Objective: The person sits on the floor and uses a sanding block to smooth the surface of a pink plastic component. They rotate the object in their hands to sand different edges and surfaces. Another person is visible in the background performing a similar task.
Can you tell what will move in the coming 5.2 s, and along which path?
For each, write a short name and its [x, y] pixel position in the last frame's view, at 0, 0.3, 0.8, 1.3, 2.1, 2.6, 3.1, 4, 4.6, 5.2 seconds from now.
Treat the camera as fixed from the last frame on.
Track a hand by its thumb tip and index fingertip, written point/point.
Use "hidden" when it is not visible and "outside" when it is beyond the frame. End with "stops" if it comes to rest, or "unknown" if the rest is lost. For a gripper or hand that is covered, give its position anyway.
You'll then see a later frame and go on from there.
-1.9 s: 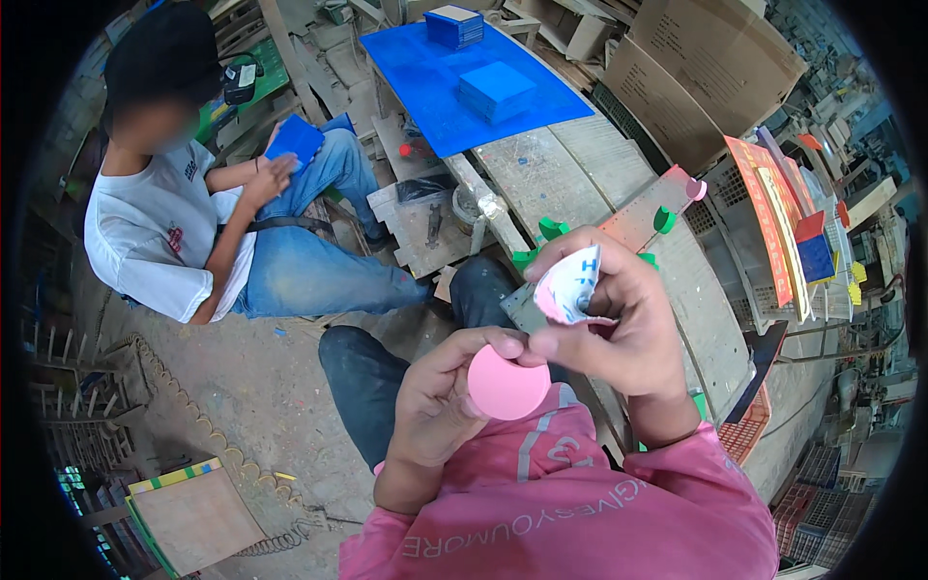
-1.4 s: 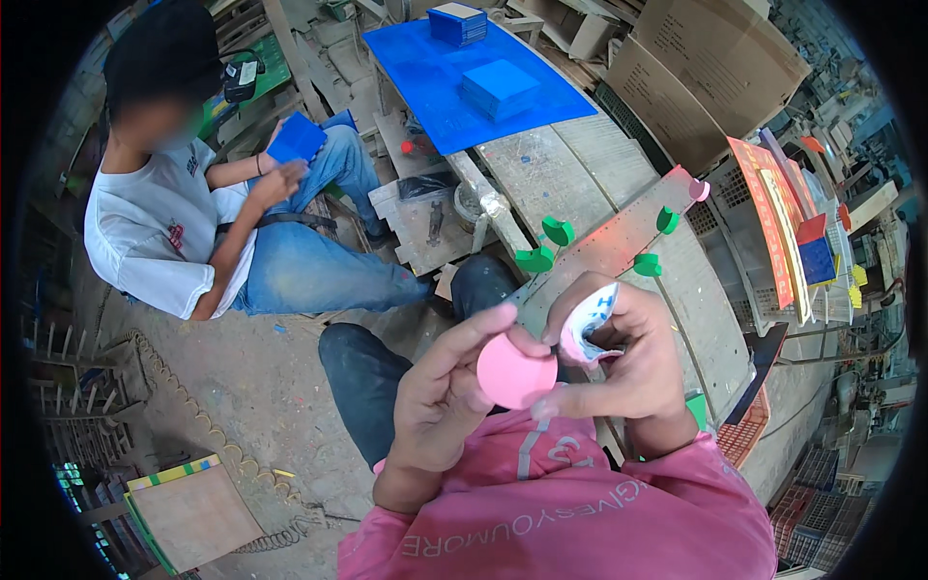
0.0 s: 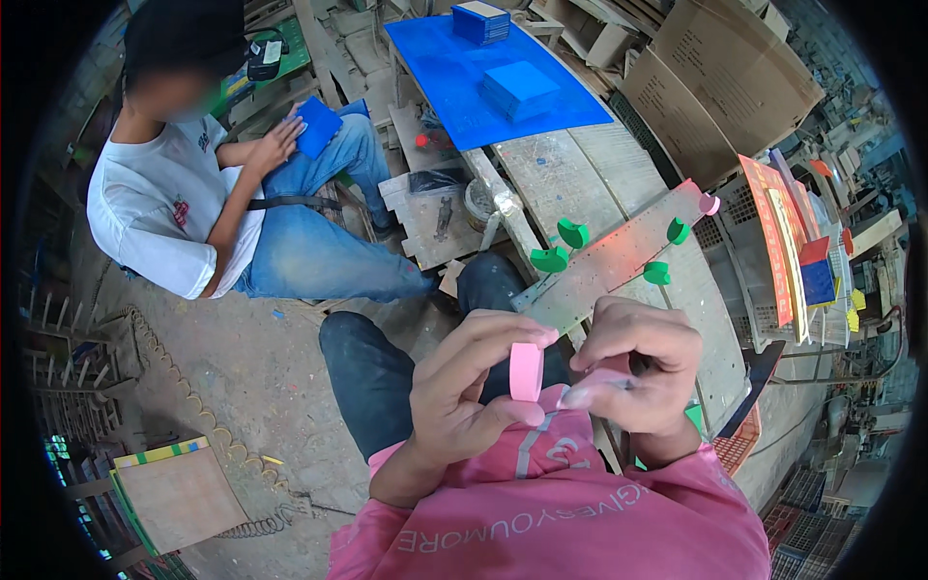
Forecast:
pink crescent-shaped disc: [526, 371] [533, 383] [536, 388] [533, 378] [538, 391] [535, 391] [536, 375] [530, 377] [529, 393] [514, 399]
folded sandpaper piece: [603, 380] [584, 398] [607, 345] [581, 386] [590, 298] [570, 314] [584, 339] [580, 391] [601, 320] [640, 300]
left hand: [553, 423]/[539, 335] [555, 436]/[540, 344] [552, 429]/[547, 348] [547, 421]/[542, 345] [548, 437]/[547, 352] [535, 437]/[528, 355] [554, 422]/[536, 347] [546, 426]/[538, 354] [532, 447]/[542, 369] [503, 442]/[525, 351]
right hand: [563, 394]/[586, 365] [545, 426]/[578, 379] [560, 372]/[594, 342] [540, 409]/[575, 369] [539, 384]/[560, 291] [546, 432]/[543, 302] [545, 407]/[552, 317] [545, 408]/[576, 382] [563, 341]/[579, 328] [575, 363]/[601, 308]

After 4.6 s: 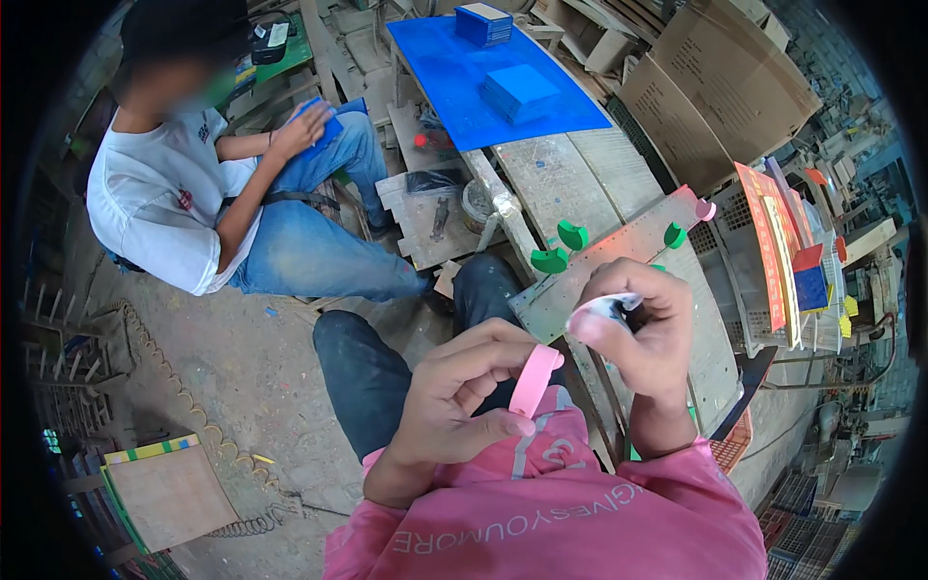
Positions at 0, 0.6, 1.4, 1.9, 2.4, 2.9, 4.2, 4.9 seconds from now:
pink crescent-shaped disc: [535, 381] [522, 386] [513, 274] [600, 248] [638, 270] [656, 295] [637, 297] [637, 285]
folded sandpaper piece: [605, 310] [641, 291] [629, 259] [691, 243] [729, 241] [751, 256] [741, 347] [758, 273]
left hand: [538, 435]/[547, 358] [512, 429]/[532, 339] [452, 267]/[494, 218] [597, 281]/[579, 211] [652, 319]/[619, 214] [666, 350]/[638, 232] [648, 341]/[610, 221] [647, 328]/[603, 225]
right hand: [569, 330]/[583, 318] [579, 353]/[604, 299] [537, 303]/[550, 238] [622, 267]/[624, 221] [664, 293]/[678, 234] [683, 323]/[703, 265] [668, 344]/[692, 299] [684, 330]/[717, 235]

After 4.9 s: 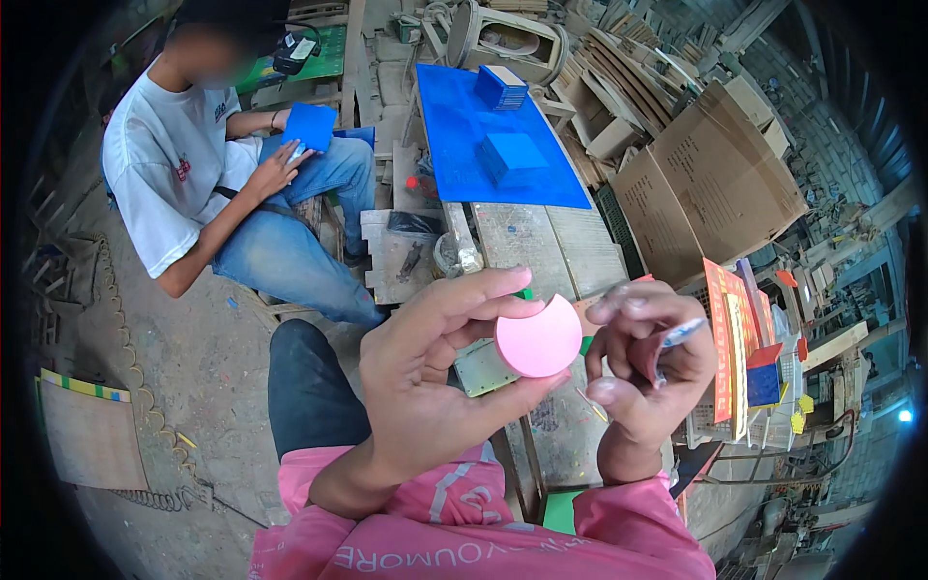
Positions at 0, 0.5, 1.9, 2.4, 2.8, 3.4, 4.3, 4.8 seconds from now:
pink crescent-shaped disc: [539, 339] [531, 337] [520, 323] [524, 324] [523, 333] [547, 345] [530, 348] [532, 339]
folded sandpaper piece: [667, 347] [594, 384] [630, 330] [600, 309] [616, 307] [612, 285] [591, 357] [570, 377]
left hand: [549, 384]/[512, 277] [546, 368]/[505, 289] [533, 355]/[483, 271] [538, 357]/[486, 277] [537, 364]/[486, 286] [560, 410]/[545, 276] [542, 387]/[512, 301] [532, 369]/[514, 300]
right hand: [581, 390]/[629, 306] [542, 388]/[589, 324] [590, 351]/[626, 289] [516, 385]/[583, 268] [549, 362]/[579, 281] [551, 362]/[575, 249] [555, 355]/[612, 271] [532, 375]/[582, 288]

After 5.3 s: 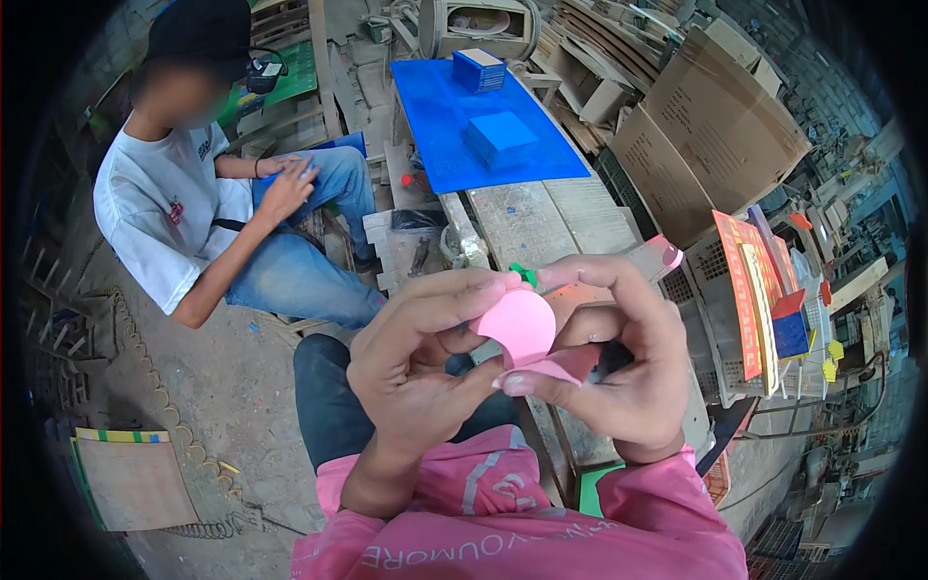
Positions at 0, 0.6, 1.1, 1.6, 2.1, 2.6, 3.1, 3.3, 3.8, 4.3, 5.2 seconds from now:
pink crescent-shaped disc: [518, 325] [523, 318] [517, 322] [521, 337] [510, 340] [521, 344] [518, 350] [521, 350] [523, 345] [514, 342] [531, 352]
folded sandpaper piece: [560, 367] [573, 354] [640, 398] [592, 422] [642, 389] [610, 397] [590, 420] [586, 426] [577, 432] [568, 443] [615, 376]
left hand: [522, 354]/[490, 290] [532, 363]/[492, 281] [538, 389]/[482, 267] [531, 382]/[499, 280] [510, 387]/[491, 285] [494, 374]/[521, 293] [461, 344]/[532, 295] [492, 369]/[534, 292] [532, 406]/[541, 281] [526, 404]/[512, 283] [533, 402]/[515, 289]
right hand: [522, 373]/[556, 274] [540, 357]/[573, 271] [582, 468]/[604, 301] [588, 518]/[543, 370] [577, 469]/[590, 321] [537, 380]/[550, 340] [556, 396]/[545, 353] [560, 405]/[542, 356] [561, 421]/[542, 361] [545, 424]/[521, 372] [563, 384]/[606, 265]

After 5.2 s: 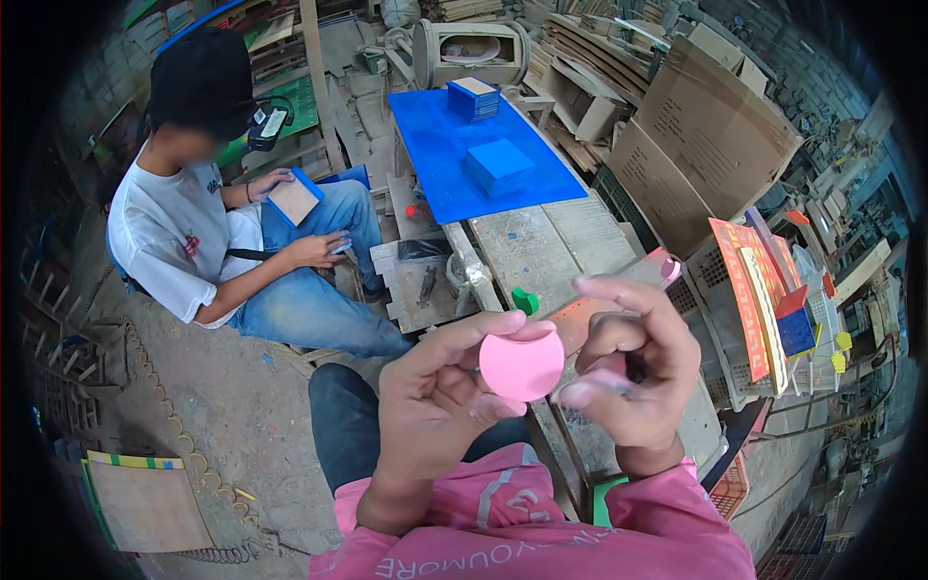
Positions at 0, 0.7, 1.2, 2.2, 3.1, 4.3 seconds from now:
pink crescent-shaped disc: [522, 365] [526, 357] [544, 379] stops
folded sandpaper piece: [600, 383] [584, 376] [625, 331] [585, 390] [608, 345] [629, 285]
left hand: [524, 408]/[506, 311] [512, 386]/[514, 324] [523, 406]/[539, 332] [546, 421]/[540, 347] [545, 437]/[547, 351] [546, 434]/[549, 350]
right hand: [554, 393]/[586, 284] [547, 385]/[572, 277] [587, 366]/[610, 265] [554, 399]/[575, 307] [582, 351]/[605, 269] [585, 331]/[601, 246]

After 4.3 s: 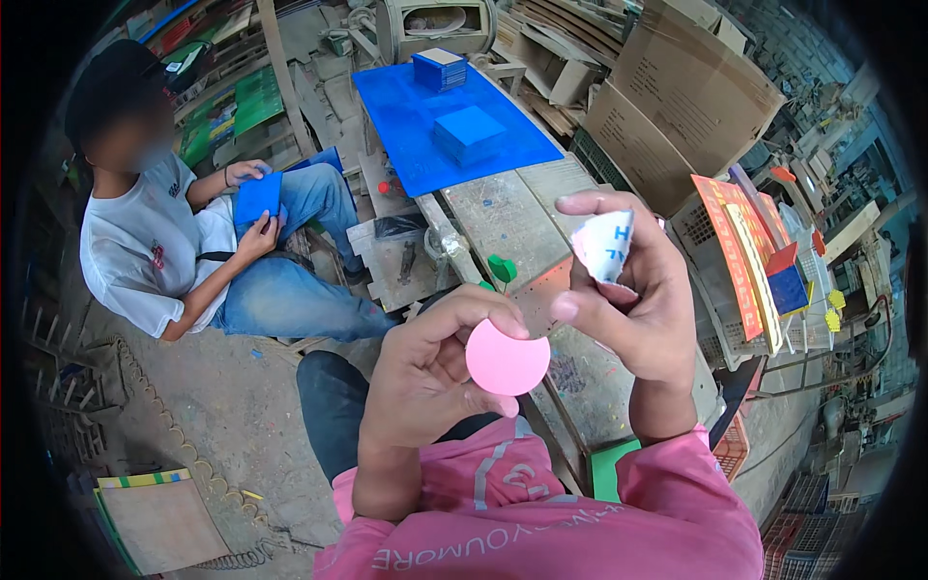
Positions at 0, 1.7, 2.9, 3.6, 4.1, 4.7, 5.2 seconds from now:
folded sandpaper piece: [605, 254] [582, 291] [595, 310] [573, 319] [565, 358] [585, 346] [592, 308]
left hand: [522, 423]/[519, 331] [516, 405]/[499, 319] [494, 423]/[497, 319] [502, 417]/[503, 323] [507, 394]/[507, 311] [499, 405]/[516, 328] [484, 422]/[518, 339]
right hand: [557, 308]/[570, 211] [543, 341]/[567, 283] [549, 348]/[568, 282] [531, 336]/[578, 307] [518, 377]/[573, 341] [540, 365]/[579, 334] [562, 356]/[581, 290]

